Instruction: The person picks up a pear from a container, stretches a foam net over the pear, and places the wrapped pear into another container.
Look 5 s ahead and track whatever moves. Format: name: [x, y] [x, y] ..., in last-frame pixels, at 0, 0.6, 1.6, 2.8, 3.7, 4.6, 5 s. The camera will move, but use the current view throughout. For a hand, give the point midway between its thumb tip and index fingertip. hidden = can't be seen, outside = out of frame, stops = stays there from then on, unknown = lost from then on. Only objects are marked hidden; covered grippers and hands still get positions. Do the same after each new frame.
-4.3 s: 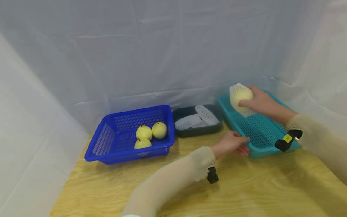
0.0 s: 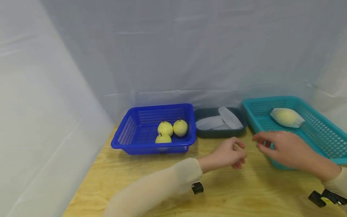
left hand: [239, 150] [212, 150] [152, 134] [113, 138] stops
right hand: [246, 142] [235, 153] [232, 157] [228, 155] [199, 144] [160, 129] [154, 132]

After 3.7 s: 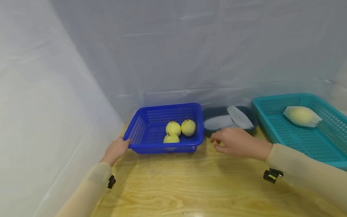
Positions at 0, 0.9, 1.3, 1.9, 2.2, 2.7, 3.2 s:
right hand: [207, 144] [168, 129] [162, 132] [163, 139] [164, 140] [165, 140] [171, 139]

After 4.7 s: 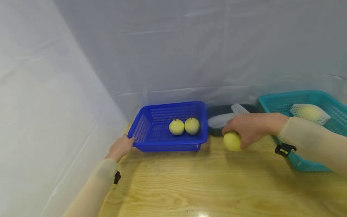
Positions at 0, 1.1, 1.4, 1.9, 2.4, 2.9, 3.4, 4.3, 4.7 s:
yellow pear: [233, 141] [238, 156] stops
left hand: [128, 138] [128, 138] [127, 135] [144, 129] [176, 130] [203, 137] [214, 142] [215, 146] [212, 146]
right hand: [226, 142] [231, 154] [229, 152] [226, 149] [228, 149] [233, 145] [238, 128] [237, 120] [238, 113]

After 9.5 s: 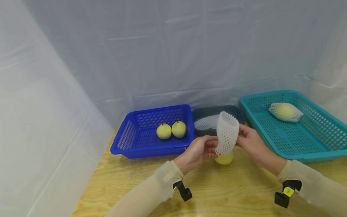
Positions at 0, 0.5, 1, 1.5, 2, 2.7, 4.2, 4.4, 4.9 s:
white foam net: [227, 133] [229, 137] [224, 142] [223, 145] [223, 148] [224, 150] stops
left hand: [212, 138] [212, 140] [208, 142] [207, 144] [206, 148] [204, 149] [219, 153] [218, 154] [215, 158]

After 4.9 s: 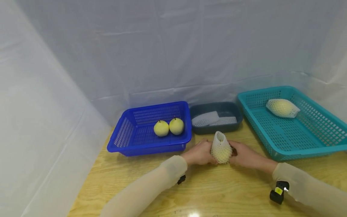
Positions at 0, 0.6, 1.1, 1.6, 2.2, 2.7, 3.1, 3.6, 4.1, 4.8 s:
yellow pear: [221, 153] [221, 147] [220, 141] [216, 138] [215, 135] [217, 137] [217, 138] [218, 138] stops
white foam net: [221, 148] [220, 143] [220, 138] [216, 136] [215, 135] [217, 137] stops
left hand: [212, 155] [211, 148] [212, 141] [211, 135] stops
right hand: [219, 150] [218, 145] [219, 139] [216, 139] [218, 130] [217, 130] [217, 130] [217, 130] [217, 130] [215, 134]

